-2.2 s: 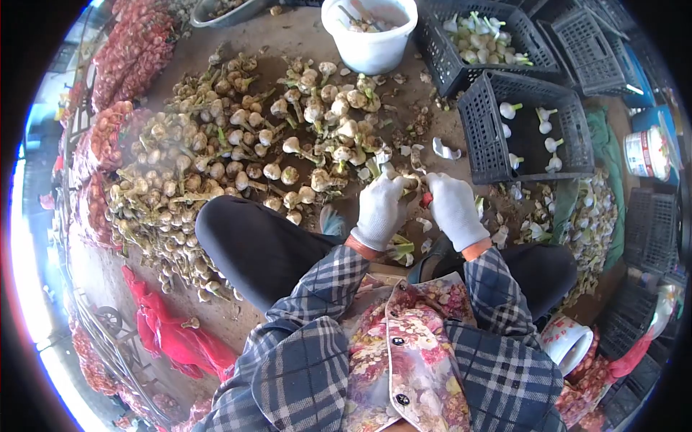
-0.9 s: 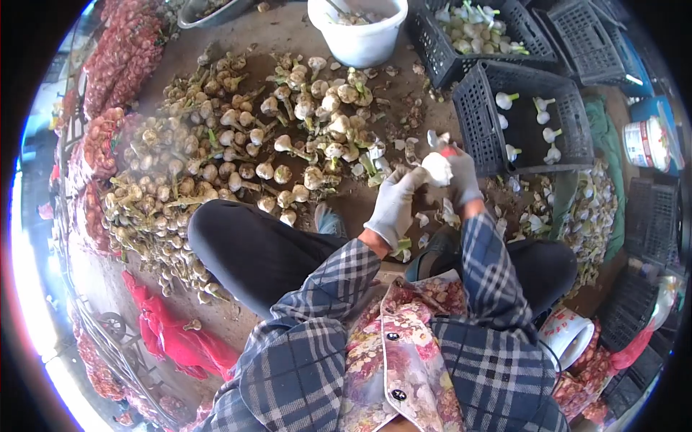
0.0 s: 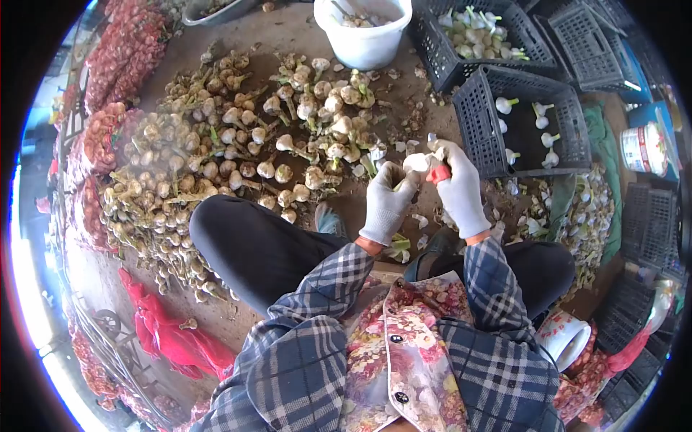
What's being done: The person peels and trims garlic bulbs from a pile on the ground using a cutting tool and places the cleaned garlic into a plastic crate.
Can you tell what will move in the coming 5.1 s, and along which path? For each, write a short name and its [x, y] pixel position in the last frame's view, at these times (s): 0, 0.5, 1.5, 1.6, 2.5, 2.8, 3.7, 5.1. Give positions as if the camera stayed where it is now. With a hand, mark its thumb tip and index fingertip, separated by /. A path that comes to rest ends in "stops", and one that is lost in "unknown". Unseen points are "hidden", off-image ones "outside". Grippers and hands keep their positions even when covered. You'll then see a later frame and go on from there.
garlic bulb: [417, 164] [417, 178] [400, 160] [397, 162] [396, 164] [525, 131] [477, 33] hidden
garlic bulb: hidden hidden hidden hidden hidden [343, 128] [339, 114] [411, 182]
left hand: [415, 173]/[407, 182] [416, 186]/[406, 189] [381, 165]/[394, 169] [375, 165]/[388, 171] [381, 172]/[391, 174] [355, 132]/[348, 126] [319, 106]/[343, 105] [389, 171]/[422, 178]
right hand: [436, 158]/[435, 146] [438, 183]/[439, 177] [431, 169]/[434, 156] [414, 167]/[420, 159] [417, 159]/[415, 145] [524, 116]/[518, 113] [508, 48]/[485, 51] [440, 184]/[433, 168]

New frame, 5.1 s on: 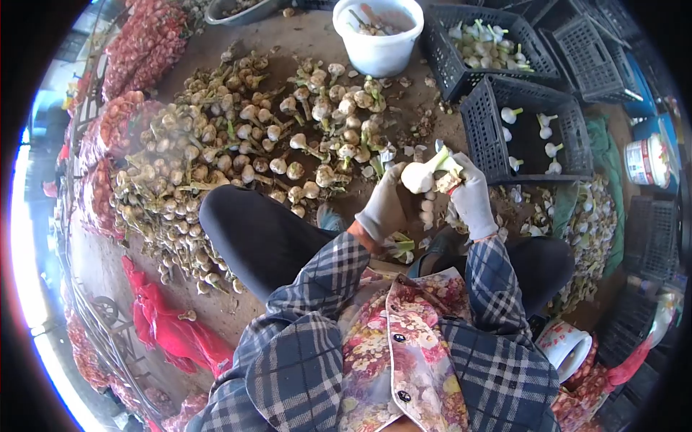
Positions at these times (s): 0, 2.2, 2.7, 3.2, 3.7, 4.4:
garlic bulb: [417, 177] [492, 123] [526, 129] stops
garlic bulb: hidden [374, 140] [397, 143] [415, 162] [419, 168] [417, 172]
left hand: [398, 161]/[428, 169] [466, 110]/[463, 97] [386, 144]/[385, 138] [417, 179]/[409, 149] [423, 180]/[413, 153] [420, 179]/[413, 160]
right hand: [444, 177]/[438, 161] [380, 150]/[382, 133] [412, 142]/[409, 139] [427, 160]/[423, 154] [435, 171]/[430, 159] [436, 172]/[429, 163]

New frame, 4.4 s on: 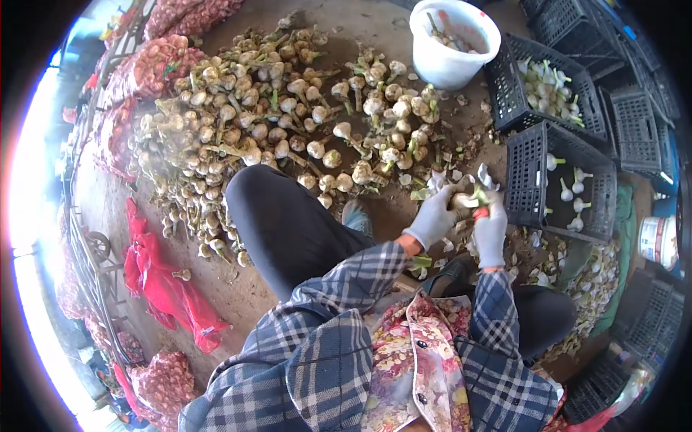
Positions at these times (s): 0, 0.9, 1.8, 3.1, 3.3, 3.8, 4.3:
garlic bulb: [464, 201] [454, 216] [470, 199] [439, 182] hidden hidden hidden
garlic bulb: hidden hidden hidden hidden hidden [425, 129] [477, 189]
left hand: [466, 210]/[463, 188] [455, 224]/[466, 197] [460, 191]/[459, 186] [431, 180]/[429, 179] [455, 166]/[460, 154] [437, 130]/[419, 129] [475, 206]/[474, 169]
right hand: [481, 206]/[477, 195] [472, 218]/[472, 212] [484, 208]/[486, 206] [461, 209]/[462, 197] [495, 170]/[486, 167] [484, 181]/[487, 164] [492, 190]/[486, 183]

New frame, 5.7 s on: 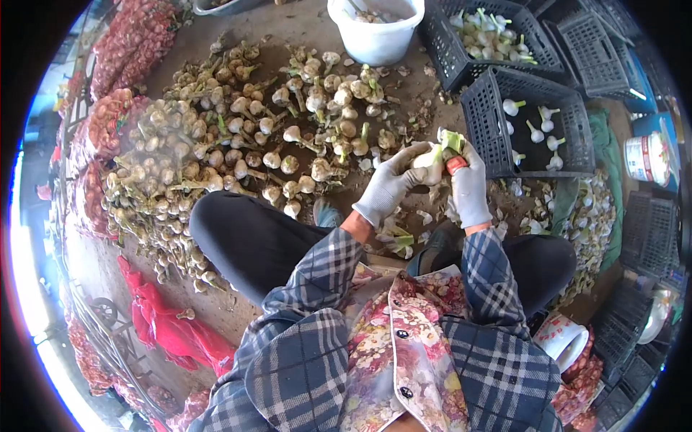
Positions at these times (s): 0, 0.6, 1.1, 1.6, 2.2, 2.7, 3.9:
garlic bulb: [428, 167] [428, 160] [401, 139] [461, 103] hidden hidden hidden
garlic bulb: hidden hidden hidden hidden [397, 145] [402, 155] [420, 167]
left hand: [428, 167]/[421, 146] [412, 160]/[411, 152] [387, 142]/[388, 136] [388, 118]/[381, 114] [391, 126]/[386, 111] [409, 175]/[401, 130] [421, 172]/[418, 147]
right hand: [445, 152]/[442, 141] [465, 143]/[458, 137] [439, 157]/[437, 143] [473, 89]/[458, 88] [415, 139]/[411, 127] [427, 158]/[420, 145] [451, 153]/[443, 141]

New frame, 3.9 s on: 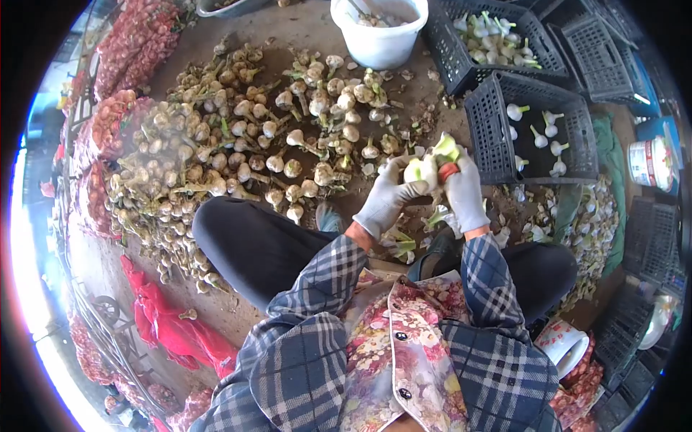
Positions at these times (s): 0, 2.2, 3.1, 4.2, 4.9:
garlic bulb: [422, 174] [526, 134] stops
garlic bulb: hidden [400, 153] [411, 156] [441, 177] [428, 186]
left hand: [422, 182]/[420, 155] [388, 110]/[375, 101] [429, 185]/[416, 144] [443, 199]/[441, 155] [426, 207]/[435, 174]
right hand: [453, 161]/[445, 148] [410, 127]/[407, 123] [436, 172]/[429, 152] [458, 190]/[455, 171] [449, 185]/[446, 176]

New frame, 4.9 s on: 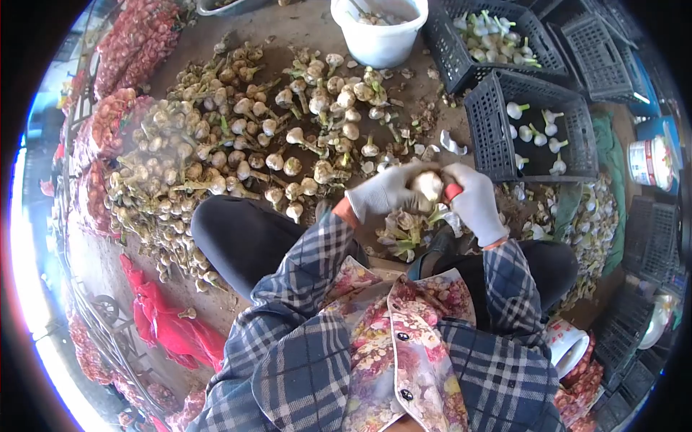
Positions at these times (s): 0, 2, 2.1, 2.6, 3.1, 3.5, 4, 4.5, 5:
garlic bulb: [428, 185] [541, 140] [586, 148] [540, 154] stops
garlic bulb: hidden [375, 91] [375, 88] [395, 104] [414, 143] [424, 158] [422, 164] [427, 173] [429, 157]
left hand: [426, 204]/[436, 171] [480, 85]/[478, 73] [480, 67]/[475, 51] [407, 121]/[383, 90] [425, 165]/[398, 113] [429, 170]/[428, 145] [428, 178]/[421, 149] [434, 196]/[426, 148] [418, 169]/[410, 138]
right hand: [449, 182]/[446, 173] [400, 118]/[401, 103] [385, 96]/[386, 82] [413, 96]/[406, 96] [445, 141]/[436, 132] [458, 165]/[448, 150] [448, 154]/[444, 136] [447, 139]/[442, 129] [454, 159]/[446, 136]

